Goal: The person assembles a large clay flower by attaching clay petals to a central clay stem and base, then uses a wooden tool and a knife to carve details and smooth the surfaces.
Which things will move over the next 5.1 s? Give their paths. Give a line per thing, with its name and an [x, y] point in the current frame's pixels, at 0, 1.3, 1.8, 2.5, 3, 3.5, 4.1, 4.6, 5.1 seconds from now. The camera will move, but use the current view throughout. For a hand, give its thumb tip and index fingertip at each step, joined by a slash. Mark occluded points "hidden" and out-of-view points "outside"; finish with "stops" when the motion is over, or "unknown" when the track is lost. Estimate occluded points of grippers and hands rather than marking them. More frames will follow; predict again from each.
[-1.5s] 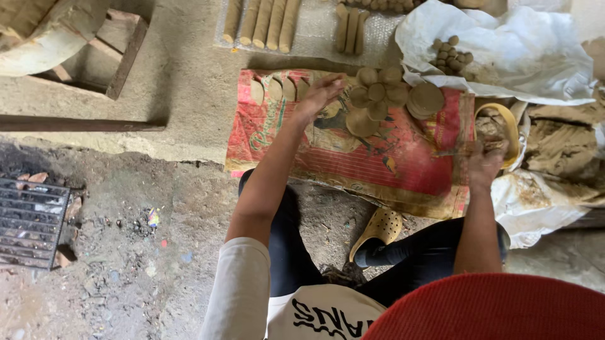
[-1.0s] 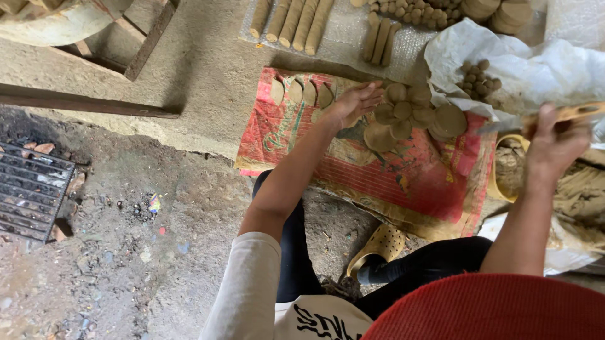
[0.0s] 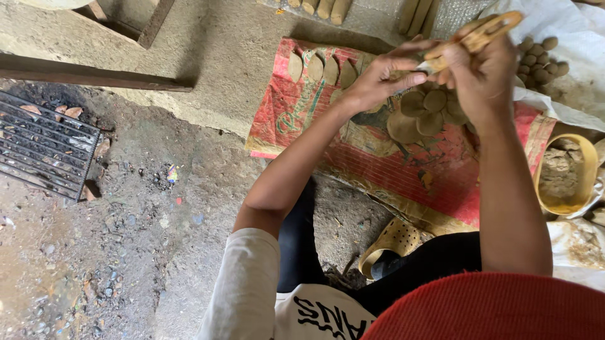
wooden-handled knife: [460, 46] [457, 62] [445, 62] [455, 55] [450, 59] [460, 54] [529, 45] [512, 65] [496, 65]
left hand: [422, 85]/[431, 78] [404, 60]/[417, 64] [402, 59]/[417, 63] [402, 60]/[417, 63] [404, 60]/[419, 63] [403, 59]/[419, 63] [427, 88]/[419, 62] [431, 100]/[426, 62] [431, 101]/[425, 63]
right hand: [449, 39]/[456, 41] [447, 63]/[452, 63] [431, 68]/[446, 73] [445, 59]/[451, 62] [438, 63]/[450, 65] [450, 54]/[457, 55] [520, 49]/[526, 33] [498, 63]/[509, 65] [482, 64]/[494, 64]

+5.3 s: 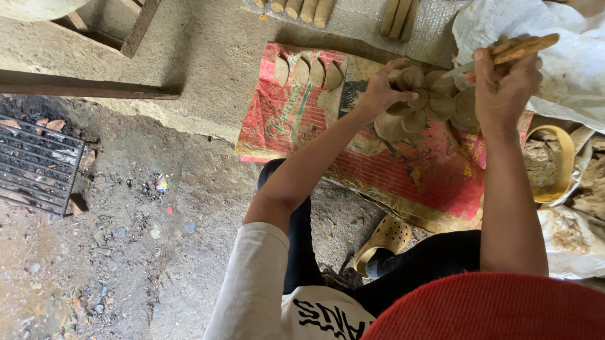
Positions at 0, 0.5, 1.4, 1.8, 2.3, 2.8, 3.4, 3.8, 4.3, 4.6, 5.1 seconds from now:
wooden-handled knife: [497, 57] [478, 65] [483, 76] [503, 75] [473, 124] [459, 133] [447, 134] [460, 129] [463, 129] [460, 129] [475, 123]
left hand: [416, 98]/[407, 61] [416, 99]/[406, 62] [415, 94]/[404, 62] [414, 95]/[403, 64] [408, 93]/[401, 87] [406, 99]/[402, 91] [405, 101]/[404, 92] [406, 100]/[401, 89] [405, 99]/[402, 89] [404, 100]/[399, 87] [407, 97]/[405, 91]
right hand: [486, 58]/[496, 53] [463, 63]/[475, 62] [465, 68]/[472, 73] [487, 67]/[495, 64] [468, 116]/[486, 120] [441, 115]/[452, 123] [427, 115]/[439, 124] [438, 113]/[450, 121] [441, 115]/[451, 123] [435, 115]/[446, 119] [453, 112]/[468, 112]

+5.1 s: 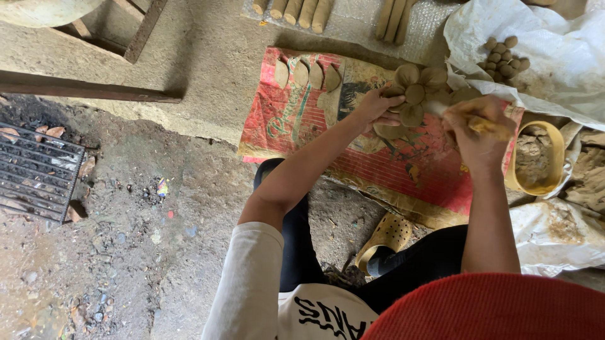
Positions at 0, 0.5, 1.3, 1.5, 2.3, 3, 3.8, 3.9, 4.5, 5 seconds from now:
wooden-handled knife: [468, 120] [452, 85] [430, 91] [422, 91] [421, 96] [446, 98] [500, 110] [499, 108] [485, 107] [498, 104]
left hand: [402, 98]/[401, 92] [376, 93]/[383, 101] [370, 88]/[388, 92] [369, 89]/[387, 92] [368, 88]/[387, 92] [368, 88]/[387, 91] [384, 113]/[418, 109] [387, 109]/[421, 107] [402, 113]/[418, 105] [401, 113]/[420, 108]
right hand: [447, 109]/[461, 109] [434, 84]/[444, 79] [412, 89]/[421, 92] [407, 91]/[413, 92] [405, 96]/[416, 96] [430, 94]/[436, 92] [484, 101]/[489, 99] [478, 102]/[483, 99] [465, 100]/[471, 103] [475, 100]/[481, 105]

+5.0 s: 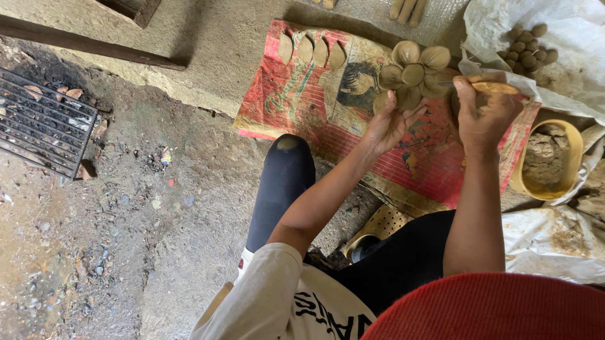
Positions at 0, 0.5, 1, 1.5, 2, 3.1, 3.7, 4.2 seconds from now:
wooden-handled knife: [477, 86] [457, 83] [453, 84] [470, 154] [496, 146] [502, 169] [496, 162] [496, 162]
thin wooden stick: hidden hidden hidden hidden hidden hidden [409, 146] [398, 158]
left hand: [389, 92]/[411, 88] [390, 94]/[410, 89] [392, 94]/[411, 87] [387, 99]/[413, 100] [376, 112]/[395, 109] [386, 158]/[399, 156] [399, 147]/[404, 133] [389, 164]/[390, 163]
right hand: [458, 81]/[465, 87] [444, 80]/[450, 84] [440, 79]/[445, 83] [458, 148]/[479, 145] [493, 149]/[503, 144] [475, 147]/[478, 142] [412, 157]/[414, 147] [399, 164]/[401, 151]

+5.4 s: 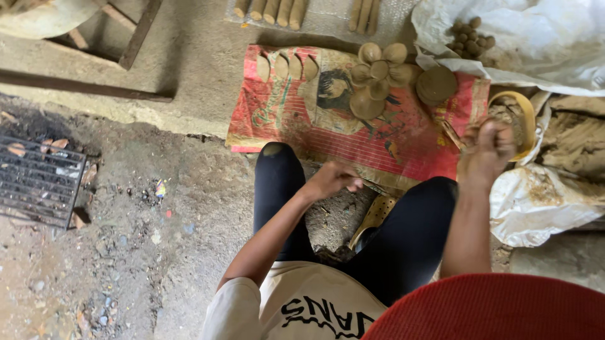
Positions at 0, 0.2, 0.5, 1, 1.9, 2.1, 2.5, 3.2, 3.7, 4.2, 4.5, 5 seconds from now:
thin wooden stick: [484, 126] [505, 117] [514, 134] [478, 59] [376, 60] [377, 58] [378, 54] [377, 56] [386, 53] [381, 61] [377, 63] [372, 62]
left hand: [361, 181]/[361, 184] [348, 166]/[339, 162] [350, 150]/[353, 142] [356, 114]/[345, 88] [362, 89]/[357, 80] [362, 88]/[358, 79] [362, 90]/[359, 82] [362, 91]/[359, 83] [361, 91]/[358, 84] [362, 90]/[358, 81] [363, 90]/[359, 82] [367, 92]/[362, 85]
right hand: [491, 123]/[489, 127] [527, 113]/[530, 117] [515, 129]/[518, 127] [474, 63]/[484, 54] [378, 61]/[380, 59] [386, 55]/[386, 57] [385, 52]/[385, 53] [381, 51]/[383, 52] [392, 54]/[391, 57] [383, 59]/[386, 60] [378, 62]/[382, 63] [376, 56]/[379, 61]

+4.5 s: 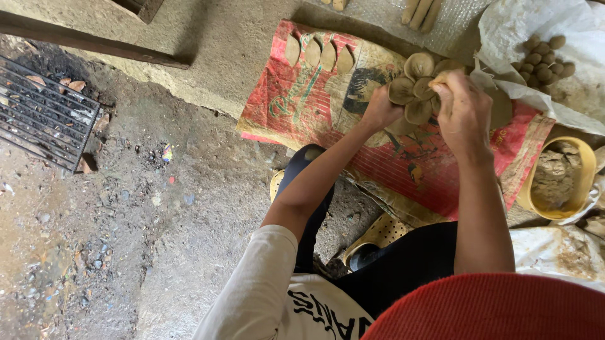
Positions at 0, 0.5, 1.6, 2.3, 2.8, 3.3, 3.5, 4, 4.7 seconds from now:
thin wooden stick: [434, 83] [429, 80] [455, 74] [437, 84] [441, 80] [441, 78] [439, 80] [434, 88] [454, 77]
right hand: [435, 82]/[439, 85] [436, 76]/[438, 82] [465, 73]/[461, 77] [442, 82]/[445, 85] [450, 78]/[450, 83] [452, 77]/[449, 80] [441, 81]/[444, 83] [437, 84]/[441, 87] [461, 78]/[459, 82]

